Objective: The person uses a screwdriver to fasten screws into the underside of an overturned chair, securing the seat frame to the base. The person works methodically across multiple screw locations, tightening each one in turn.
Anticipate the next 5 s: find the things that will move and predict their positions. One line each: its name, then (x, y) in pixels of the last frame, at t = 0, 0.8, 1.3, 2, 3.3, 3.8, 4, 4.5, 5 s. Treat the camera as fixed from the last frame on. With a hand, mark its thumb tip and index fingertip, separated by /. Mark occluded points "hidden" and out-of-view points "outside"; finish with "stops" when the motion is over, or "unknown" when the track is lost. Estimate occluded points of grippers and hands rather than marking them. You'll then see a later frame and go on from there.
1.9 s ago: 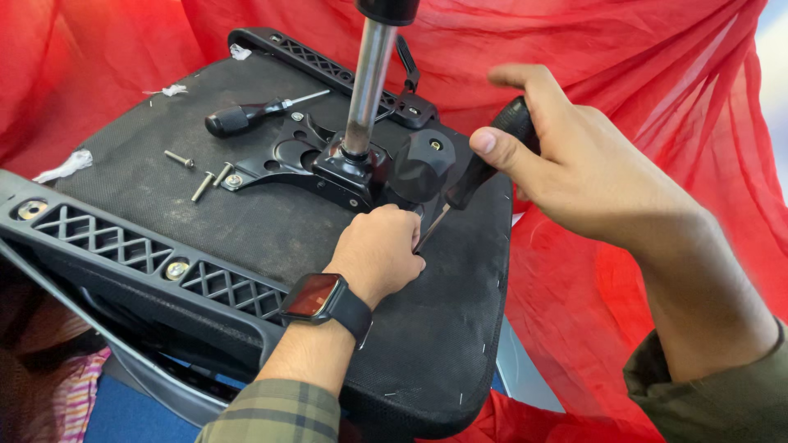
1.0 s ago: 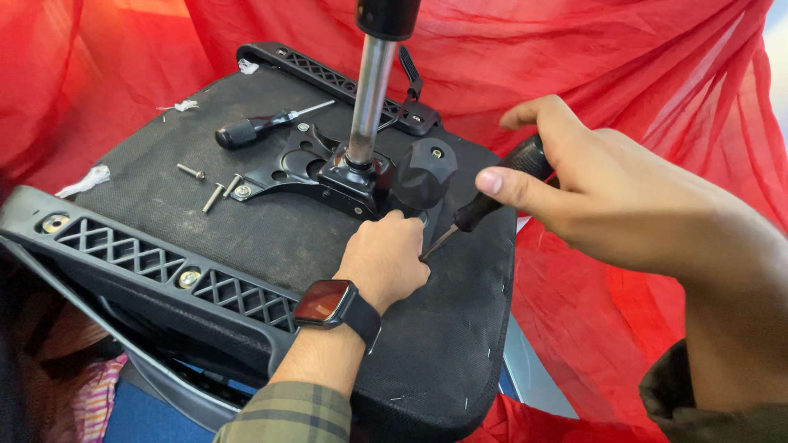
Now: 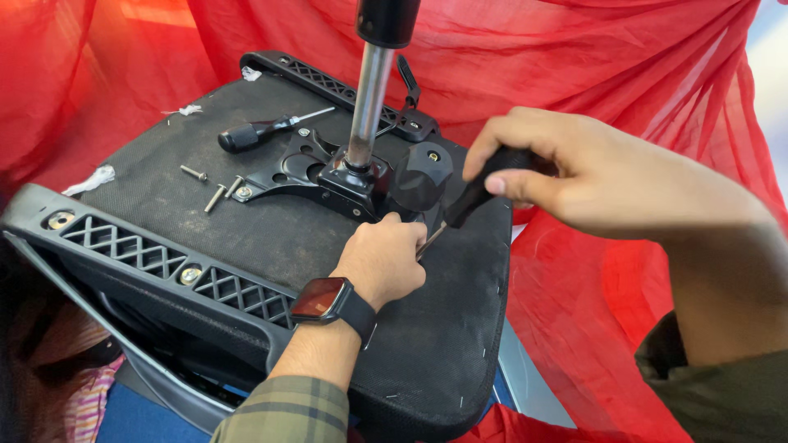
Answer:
left hand: (409, 262)/(416, 249) (410, 269)/(413, 257) (410, 271)/(413, 262) (411, 273)/(415, 264) (414, 275)/(414, 259) stops
right hand: (477, 186)/(461, 174) (485, 156)/(503, 161) (458, 165)/(476, 150) (472, 194)/(476, 150) (475, 195)/(464, 173) (490, 174)/(488, 163) (508, 167)/(522, 166) (492, 157)/(506, 162) (478, 214)/(463, 181)

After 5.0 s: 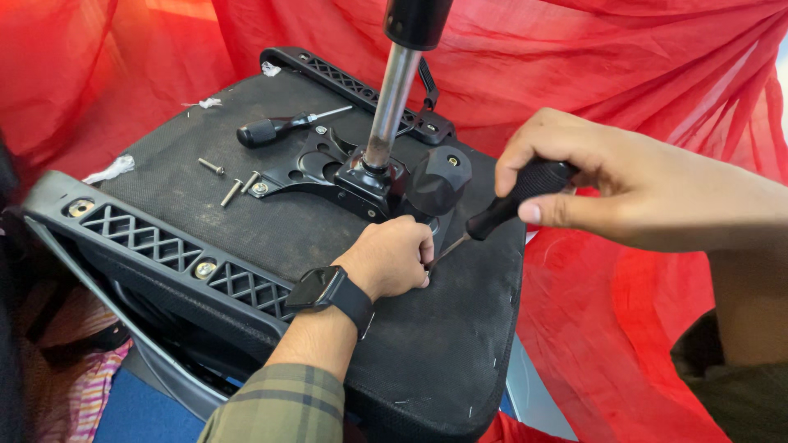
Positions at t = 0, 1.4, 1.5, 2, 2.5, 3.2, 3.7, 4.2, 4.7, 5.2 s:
long black-handled screwdriver: (495, 214) (491, 203) (491, 206) (487, 207) (501, 211) (498, 200) (496, 194) (487, 202) (487, 204) (475, 211)
left hand: (424, 283)/(425, 261) (424, 279)/(423, 262) (426, 279)/(423, 262) (426, 280)/(422, 265) (422, 281)/(420, 265) (416, 266)/(422, 261) stops
right hand: (496, 225)/(481, 190) (510, 157)/(522, 146) (532, 178)/(536, 160) (493, 197)/(479, 175) (496, 221)/(470, 193) (517, 164)/(548, 151) (517, 150)/(544, 146) (515, 178)/(533, 173) (487, 180)/(490, 167) (465, 214)/(461, 202)

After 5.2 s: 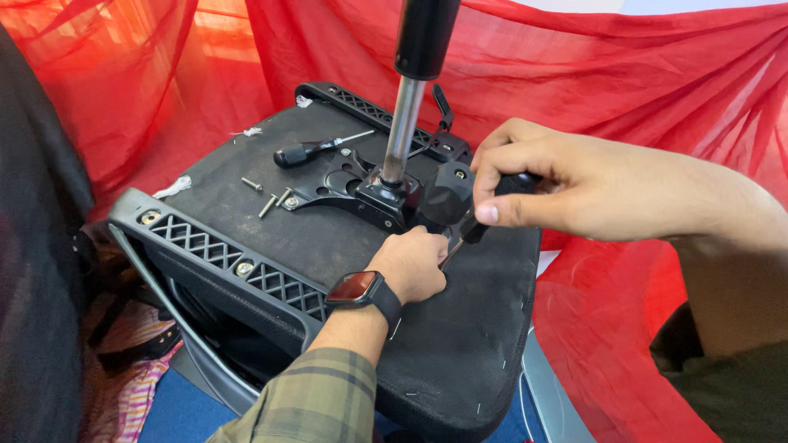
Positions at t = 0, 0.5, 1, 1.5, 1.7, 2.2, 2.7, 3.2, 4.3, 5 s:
long black-handled screwdriver: (478, 221) (480, 217) (490, 210) (482, 210) (483, 207) (483, 219) (496, 216) (492, 217) (515, 246) (517, 268)
silver screw: hidden hidden hidden hidden hidden hidden hidden (442, 273) hidden (341, 314)
left hand: (432, 278)/(436, 266) (443, 285)/(440, 265) (445, 284)/(439, 269) (445, 283)/(443, 269) (446, 284)/(443, 267) (446, 283)/(443, 266) (445, 288)/(438, 269) (442, 286)/(435, 270) (437, 274)/(429, 255) (428, 278)/(407, 279)
right hand: (467, 224)/(465, 214) (482, 209)/(479, 180) (503, 187)/(517, 182) (490, 211)/(469, 188) (492, 187)/(494, 152) (478, 213)/(478, 182) (513, 203)/(530, 142) (507, 205)/(509, 158) (466, 224)/(460, 200) (465, 247)/(459, 236)

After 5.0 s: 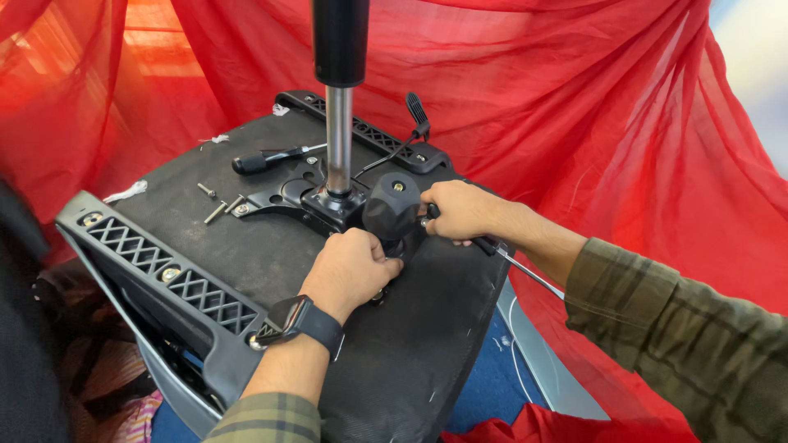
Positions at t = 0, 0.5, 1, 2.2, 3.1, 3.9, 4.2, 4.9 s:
long black-handled screwdriver: (485, 244) (468, 234) (446, 176) (443, 185) (430, 195) (431, 195) (433, 204) (431, 206)
left hand: (396, 267)/(376, 271) (353, 274)/(331, 284) (412, 288)/(408, 272) (406, 267)/(397, 257) (411, 272)/(399, 261) (398, 265)/(398, 258) (401, 266)/(397, 259) (412, 260)/(398, 259)
right hand: (431, 229)/(425, 219) (427, 194)/(426, 192) (448, 147)/(451, 113) (423, 155)/(466, 121) (422, 178)/(443, 151) (422, 174)/(439, 140) (406, 189)/(414, 135) (422, 217)/(407, 177)

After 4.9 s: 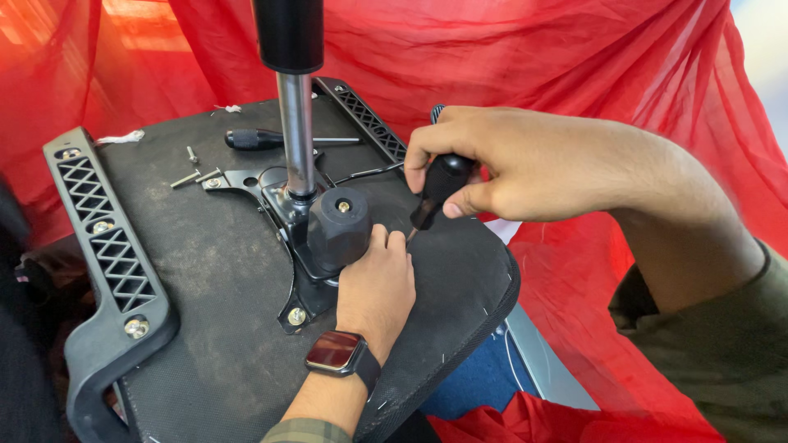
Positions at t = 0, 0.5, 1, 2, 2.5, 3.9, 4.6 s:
long black-handled screwdriver: (430, 206) (426, 195) (432, 186) (436, 188) (433, 185) (435, 180) (438, 186)
right hand: (418, 218)/(404, 171) (408, 191)/(407, 142) (420, 152)/(445, 148) (418, 176)/(433, 114) (430, 190)/(429, 167) (412, 183)/(401, 114) (430, 182)/(413, 111)

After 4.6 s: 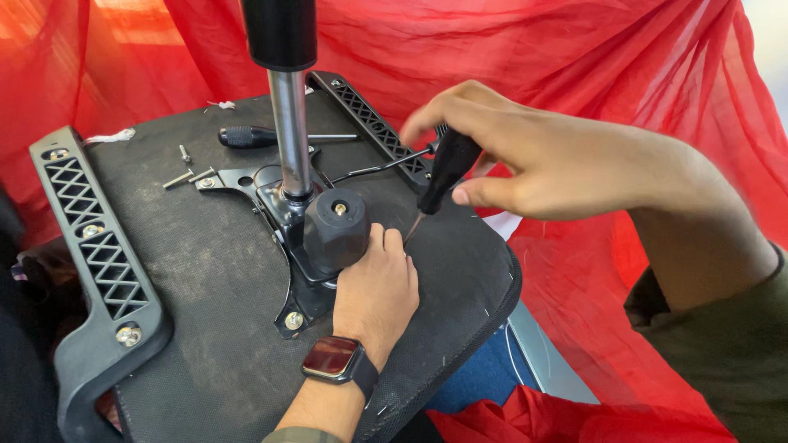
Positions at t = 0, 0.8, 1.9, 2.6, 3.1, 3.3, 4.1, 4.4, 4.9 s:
long black-handled screwdriver: (436, 190) (428, 196) (479, 194) (464, 199) (436, 213) (419, 214) (415, 213) (407, 229) (415, 268)
overturned black office chair: (278, 250) (278, 250) (278, 250) (278, 250) (278, 250) (278, 250) (286, 248) (291, 251) (325, 268)
left hand: (411, 259)/(393, 253) (411, 256)/(395, 248) (414, 278)/(394, 239) (278, 284)/(277, 272) (294, 287)/(287, 287) (297, 286)/(285, 285) (289, 285)/(285, 269) (288, 301)/(277, 270) (268, 304)/(271, 274)
right hand: (427, 186)/(410, 110) (425, 199)/(395, 157) (490, 149)/(489, 166) (505, 186)/(492, 202) (426, 243)/(425, 238) (413, 241)/(409, 239) (411, 238)/(407, 229) (411, 253)/(401, 245) (421, 290)/(415, 284)

